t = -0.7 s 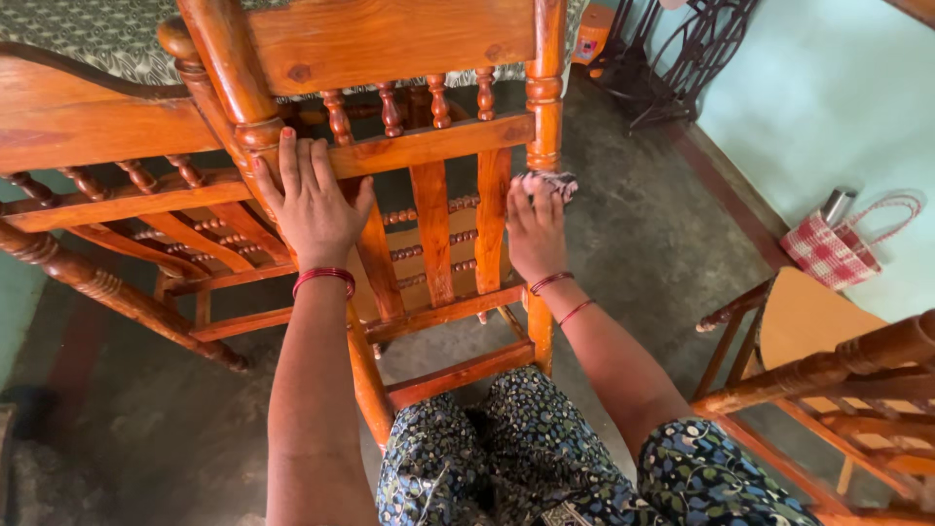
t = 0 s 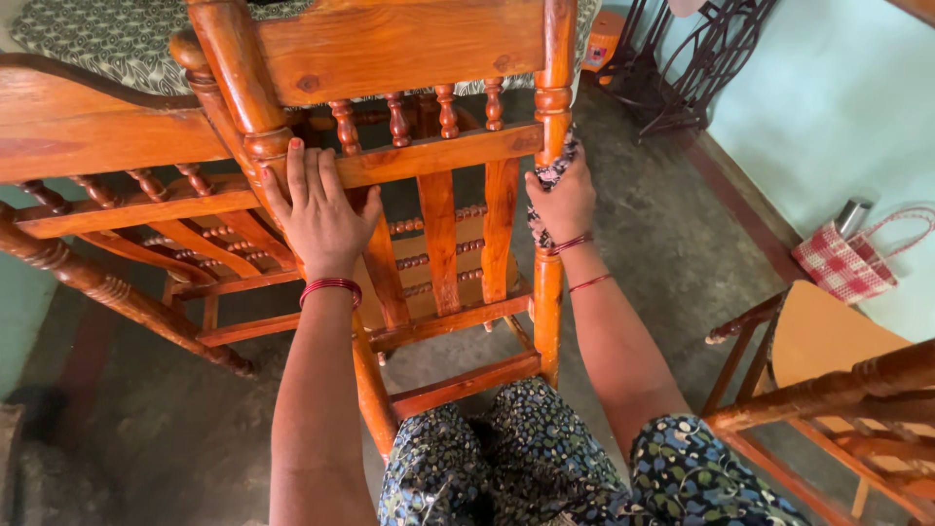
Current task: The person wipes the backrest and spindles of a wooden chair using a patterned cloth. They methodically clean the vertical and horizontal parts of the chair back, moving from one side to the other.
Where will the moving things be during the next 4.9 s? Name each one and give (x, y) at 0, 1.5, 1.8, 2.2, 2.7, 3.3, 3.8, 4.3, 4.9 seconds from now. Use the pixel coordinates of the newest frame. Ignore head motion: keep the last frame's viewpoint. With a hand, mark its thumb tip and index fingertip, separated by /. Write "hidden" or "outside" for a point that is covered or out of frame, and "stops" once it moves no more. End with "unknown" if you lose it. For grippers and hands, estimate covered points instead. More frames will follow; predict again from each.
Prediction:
black and pink patterned cloth: (549, 178) (551, 251) (549, 299) (539, 242) (560, 248) (548, 298) (555, 337) (459, 342) (273, 172)
left hand: (374, 189)/(326, 152) (371, 188)/(321, 152) (371, 189)/(322, 152) (371, 191)/(321, 153) (374, 193)/(323, 157) (372, 192)/(321, 150) (471, 321)/(450, 285) (457, 337)/(474, 334) (274, 182)/(243, 155)
right hand: (532, 175)/(569, 142) (525, 253)/(554, 221) (530, 298)/(551, 277) (524, 244)/(562, 212) (544, 250)/(544, 232) (526, 314)/(567, 287) (542, 346)/(558, 334) (460, 361)/(461, 320) (383, 198)/(384, 149)

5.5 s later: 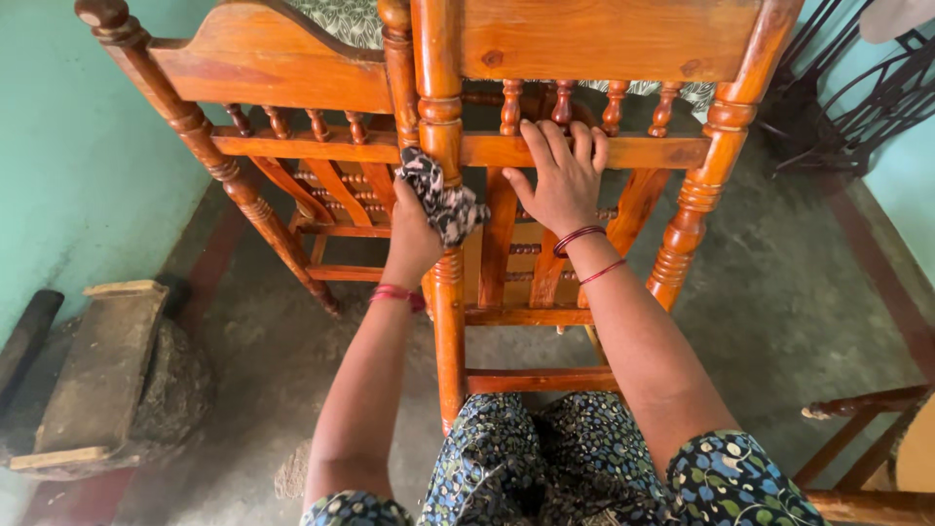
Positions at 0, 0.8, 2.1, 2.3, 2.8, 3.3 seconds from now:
black and pink patterned cloth: (443, 199) (440, 71) (441, 264) (435, 252) (446, 205) (453, 219)
left hand: (457, 203)/(424, 169) (489, 104)/(404, 59) (458, 281)/(434, 256) (465, 255)/(407, 237) (474, 184)/(443, 155) (473, 217)/(425, 180)

